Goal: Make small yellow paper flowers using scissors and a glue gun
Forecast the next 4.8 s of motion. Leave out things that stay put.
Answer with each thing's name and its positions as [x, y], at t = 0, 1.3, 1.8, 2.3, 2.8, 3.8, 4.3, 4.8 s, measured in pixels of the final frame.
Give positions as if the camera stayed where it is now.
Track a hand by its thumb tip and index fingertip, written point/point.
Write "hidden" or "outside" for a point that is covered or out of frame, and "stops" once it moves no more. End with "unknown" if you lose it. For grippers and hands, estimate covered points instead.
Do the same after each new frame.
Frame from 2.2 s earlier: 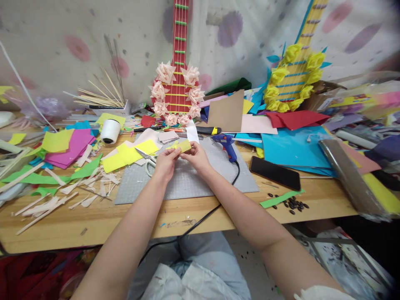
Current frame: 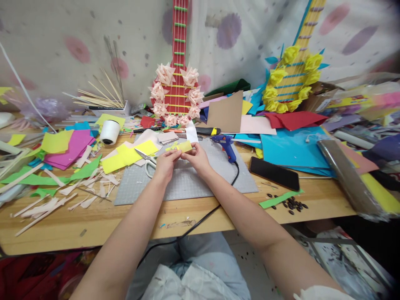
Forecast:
right hand: [180, 155]/[187, 149] [189, 152]/[190, 143] [180, 151]/[184, 143] [180, 151]/[186, 143] [183, 153]/[181, 141] [182, 152]/[185, 144] [182, 151]/[187, 143] [183, 149]/[189, 144]

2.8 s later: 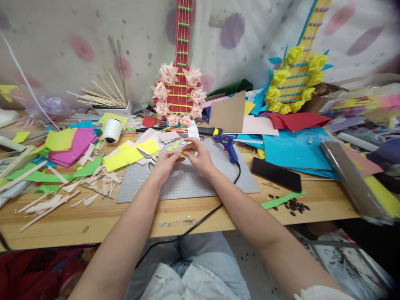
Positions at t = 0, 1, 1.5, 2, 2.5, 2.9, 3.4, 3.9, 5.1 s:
left hand: [184, 153]/[184, 155] [183, 152]/[183, 153] [181, 152]/[181, 155] [179, 150]/[180, 152] [179, 150]/[180, 151] [180, 150]/[179, 152] [177, 148]/[178, 150] [180, 147]/[180, 148] [181, 149]/[175, 152]
right hand: [185, 152]/[183, 141] [184, 151]/[187, 143] [184, 151]/[189, 142] [185, 148]/[191, 143] [184, 150]/[191, 143] [181, 151]/[188, 143] [191, 142]/[199, 139] [181, 149]/[188, 142] [180, 151]/[187, 142]

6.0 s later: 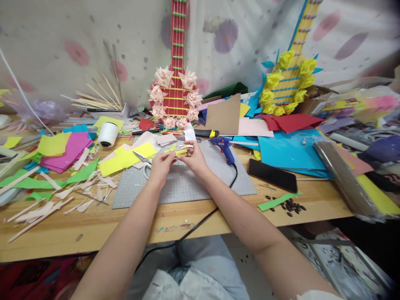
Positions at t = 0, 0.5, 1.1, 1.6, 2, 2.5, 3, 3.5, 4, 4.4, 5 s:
small yellow paper piece: [179, 152] [177, 154] [173, 150] [138, 141] [123, 142] [153, 147] [156, 149] [153, 149] [152, 151] [150, 149] [164, 153]
white-handled scissors: [146, 163] [146, 163] [146, 163] [148, 166] [172, 160] [176, 160] [173, 162] [171, 163] [173, 161] [177, 167] [179, 168]
left hand: [177, 152]/[177, 153] [177, 152]/[176, 153] [169, 149]/[170, 152] [135, 145]/[135, 145] [125, 146]/[125, 147] [152, 151]/[153, 150] [155, 152]/[154, 149] [155, 152]/[154, 150] [150, 151]/[150, 150] [148, 148]/[149, 149] [164, 151]/[163, 153]
right hand: [175, 156]/[185, 145] [178, 153]/[183, 145] [179, 151]/[184, 146] [153, 173]/[156, 165] [177, 163]/[174, 161] [176, 173]/[184, 162] [173, 173]/[181, 163] [173, 168]/[179, 161] [175, 166]/[181, 162] [182, 172]/[183, 162] [218, 152]/[225, 150]

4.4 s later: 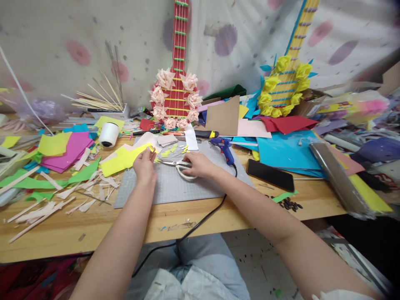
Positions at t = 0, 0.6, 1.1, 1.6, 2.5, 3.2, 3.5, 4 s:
small yellow paper piece: [152, 149] [165, 153] stops
blue glue gun: [223, 147] [223, 145] [204, 145] [191, 154] stops
left hand: [150, 148]/[151, 149] [165, 151]/[164, 153] stops
right hand: [183, 172]/[184, 162] [218, 152]/[225, 150] [202, 150]/[203, 157] [185, 160]/[186, 160] [184, 160]/[184, 158] [185, 159]/[186, 159] [185, 159]/[186, 159] [184, 162]/[184, 159]

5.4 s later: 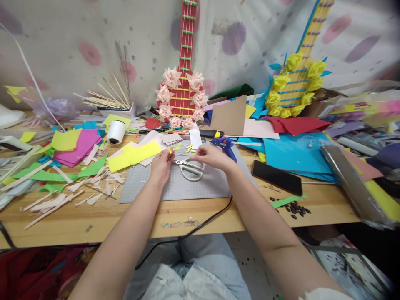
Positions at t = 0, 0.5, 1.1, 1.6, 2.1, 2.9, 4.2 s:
small yellow paper piece: [171, 150] [172, 151] [176, 151] [176, 154] stops
left hand: [171, 148]/[171, 149] [173, 148]/[172, 149] [171, 147]/[172, 146] [175, 151]/[170, 147] [175, 151]/[165, 150] [177, 154]/[163, 150] [177, 153]/[164, 147]
right hand: [191, 158]/[200, 159] [170, 156]/[177, 148] [177, 153]/[181, 149] [175, 155]/[181, 152] [173, 159]/[176, 158] [175, 159]/[177, 161] [175, 159]/[176, 162]

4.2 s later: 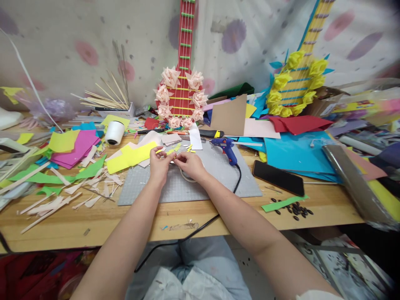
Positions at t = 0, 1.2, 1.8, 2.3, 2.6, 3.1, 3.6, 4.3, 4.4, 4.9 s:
small yellow paper piece: [174, 157] [190, 147] hidden hidden hidden hidden hidden hidden hidden hidden
short yellow paper rectangle: [127, 150] [127, 150] [127, 150] hidden hidden hidden [125, 158] [131, 151] [129, 154] [131, 144]
left hand: [176, 154]/[163, 148] [190, 150]/[188, 132] [173, 143]/[171, 139] unknown
right hand: [174, 159]/[175, 163] [200, 158]/[200, 158] [200, 156]/[197, 158] stops

